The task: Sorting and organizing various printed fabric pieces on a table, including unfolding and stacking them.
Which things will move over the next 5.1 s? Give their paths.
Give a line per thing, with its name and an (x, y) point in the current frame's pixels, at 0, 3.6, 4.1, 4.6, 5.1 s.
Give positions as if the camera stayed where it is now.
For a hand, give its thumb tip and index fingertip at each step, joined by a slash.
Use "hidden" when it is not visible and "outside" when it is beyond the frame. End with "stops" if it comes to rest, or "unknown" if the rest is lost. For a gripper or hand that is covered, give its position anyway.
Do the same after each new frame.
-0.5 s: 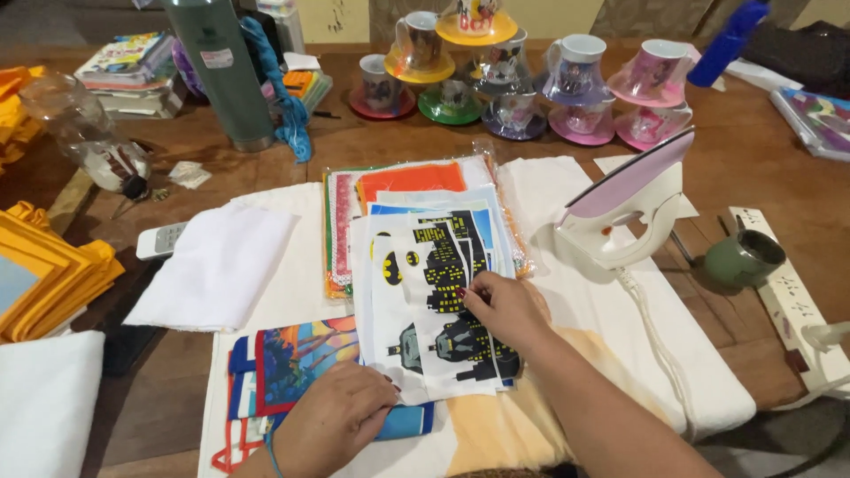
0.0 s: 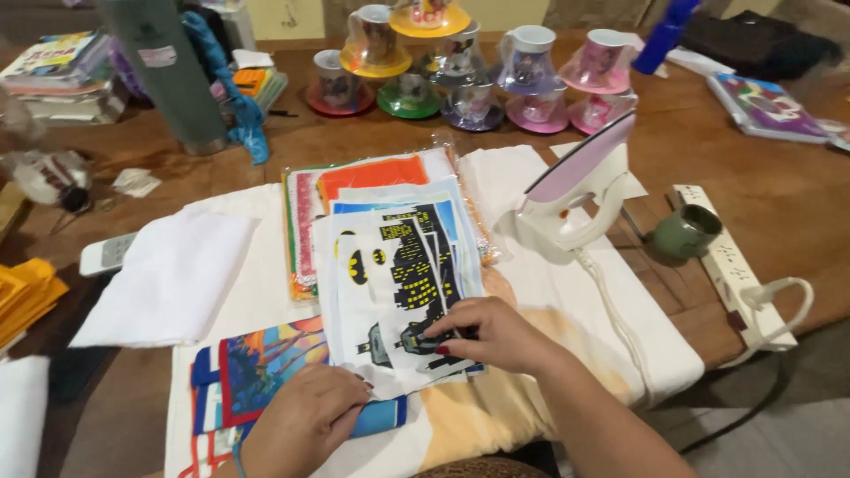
white paper sheet: (622, 175) (633, 132) (576, 354) (555, 356) (555, 356)
ballpoint pen: (635, 230) (666, 214) (628, 329) (633, 308) (588, 318)
right hand: (443, 345)/(426, 330) (687, 160)/(670, 161) (625, 323)/(607, 323) (631, 314)/(615, 335) (578, 308)/(573, 297)

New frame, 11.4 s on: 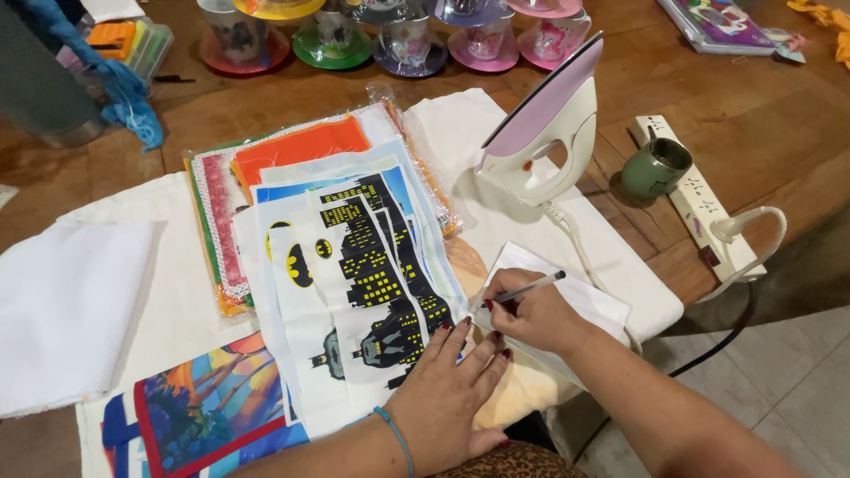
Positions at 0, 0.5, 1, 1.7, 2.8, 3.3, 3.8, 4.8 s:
ballpoint pen: (523, 289) (525, 286) (526, 285) (539, 282) (533, 292) (539, 273) (527, 272) (538, 283)
left hand: (509, 440)/(507, 356) (509, 439)/(507, 356) (510, 440)/(508, 357) (507, 437)/(507, 357) (499, 379)/(505, 359) (504, 440)/(507, 356) (506, 442)/(509, 355) (501, 420)/(495, 346)
right hand: (496, 305)/(488, 304) (500, 302)/(490, 301) (500, 300)/(491, 299) (503, 283)/(492, 278) (497, 279)/(483, 274) (505, 279)/(491, 281) (500, 281)/(499, 296) (519, 262)/(508, 249)

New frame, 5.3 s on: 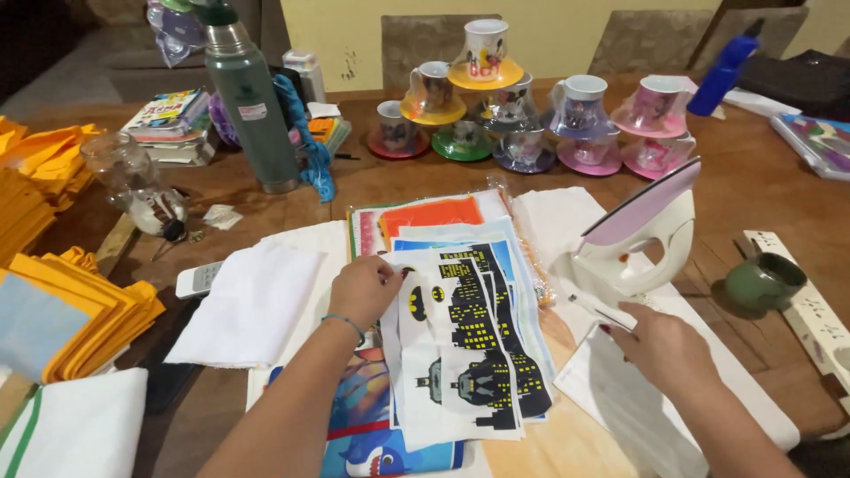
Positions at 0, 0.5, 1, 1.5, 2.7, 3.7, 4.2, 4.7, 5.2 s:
ballpoint pen: (600, 315) (622, 315) stops
Batman print fabric pieces: (462, 343) (466, 337) (464, 336) (462, 333) (459, 333) (459, 347) (466, 368) (471, 376) (476, 377)
left hand: (401, 277)/(394, 275) (412, 279)/(407, 277) (410, 275)/(410, 268) (404, 266)/(407, 264) (418, 280)/(423, 279) (425, 306)/(422, 296) (452, 323)/(440, 315) (459, 348)/(458, 325) (467, 349)/(472, 334)
right hand: (614, 329)/(620, 309) (499, 264)/(493, 256) (458, 278)/(465, 256) (465, 265)/(474, 262) (500, 370)/(478, 358) (509, 252)/(497, 238) (502, 254)/(494, 245) stops

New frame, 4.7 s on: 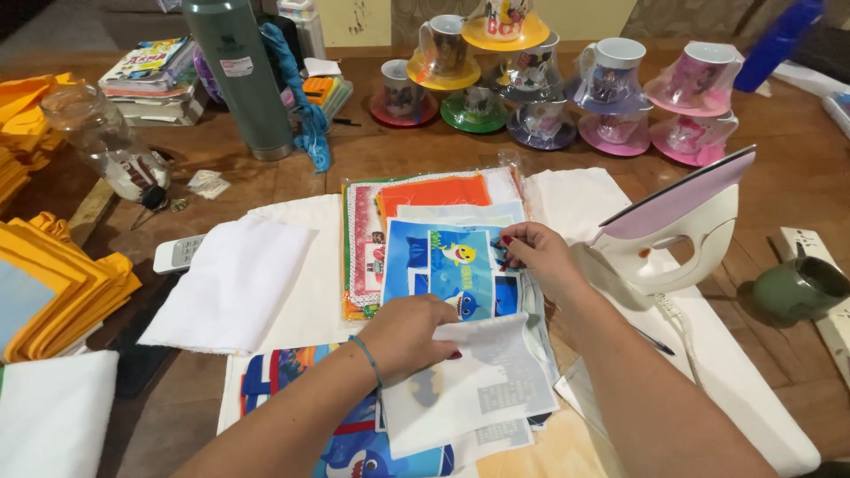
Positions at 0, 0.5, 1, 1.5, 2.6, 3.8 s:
Batman print fabric pieces: (467, 382) (475, 384) (393, 235) (304, 168) (289, 200) (289, 200)
folded white cloth: (228, 285) (228, 285) (228, 285) (228, 285) (226, 252) (156, 339)
Baby Shark print fabric: (461, 272) (461, 272) (461, 272) (461, 272) (461, 272) (489, 295)
left hand: (456, 350)/(456, 323) (464, 353)/(472, 335) (366, 204)/(366, 191) (285, 154)/(274, 154) (191, 266)/(201, 262) (433, 273)/(433, 269)
right hand: (510, 246)/(502, 236) (508, 247)/(498, 237) (507, 246)/(499, 237) (504, 247)/(495, 237) (512, 249)/(502, 239) (479, 257)/(486, 237)

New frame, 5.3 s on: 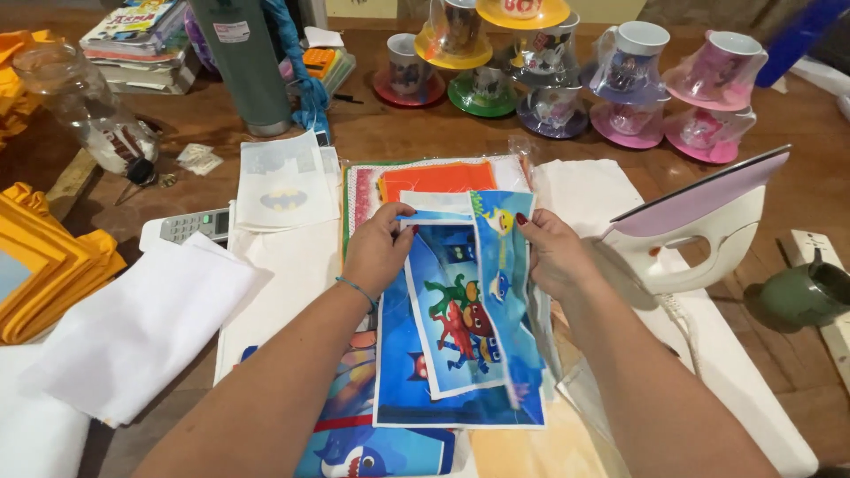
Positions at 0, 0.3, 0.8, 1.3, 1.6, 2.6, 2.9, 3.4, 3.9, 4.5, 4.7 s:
Baby Shark print fabric: (507, 292) (492, 290) (487, 287) (498, 284) (520, 279) (586, 251) (546, 252) (553, 229) (553, 229) hidden hidden
blue PJ Masks print fabric: (452, 316) (435, 309) (434, 307) (439, 305) (456, 307) (481, 432) (459, 430) (462, 425) (465, 431) (456, 350) (458, 357)
small light blue PJ Masks print fabric: hidden hidden hidden hidden hidden (496, 303) (496, 303) (506, 296) (536, 242) (410, 374) (441, 363)
left hand: (409, 233)/(413, 220) (415, 237)/(414, 216) (407, 237)/(421, 223) (403, 237)/(422, 232) (408, 241)/(424, 231) (418, 464)/(410, 472) (422, 443)/(395, 452) (409, 441)/(386, 445) outside (475, 276)/(476, 206) (473, 298)/(481, 239)
right hand: (510, 214)/(516, 223) (507, 214)/(508, 221) (500, 227)/(491, 215) (517, 217)/(513, 205) (533, 215)/(529, 209) (596, 186)/(594, 171) (570, 212)/(578, 186) (474, 270)/(475, 244) (522, 227)/(531, 225) (556, 233)/(534, 234) (555, 253)/(538, 253)

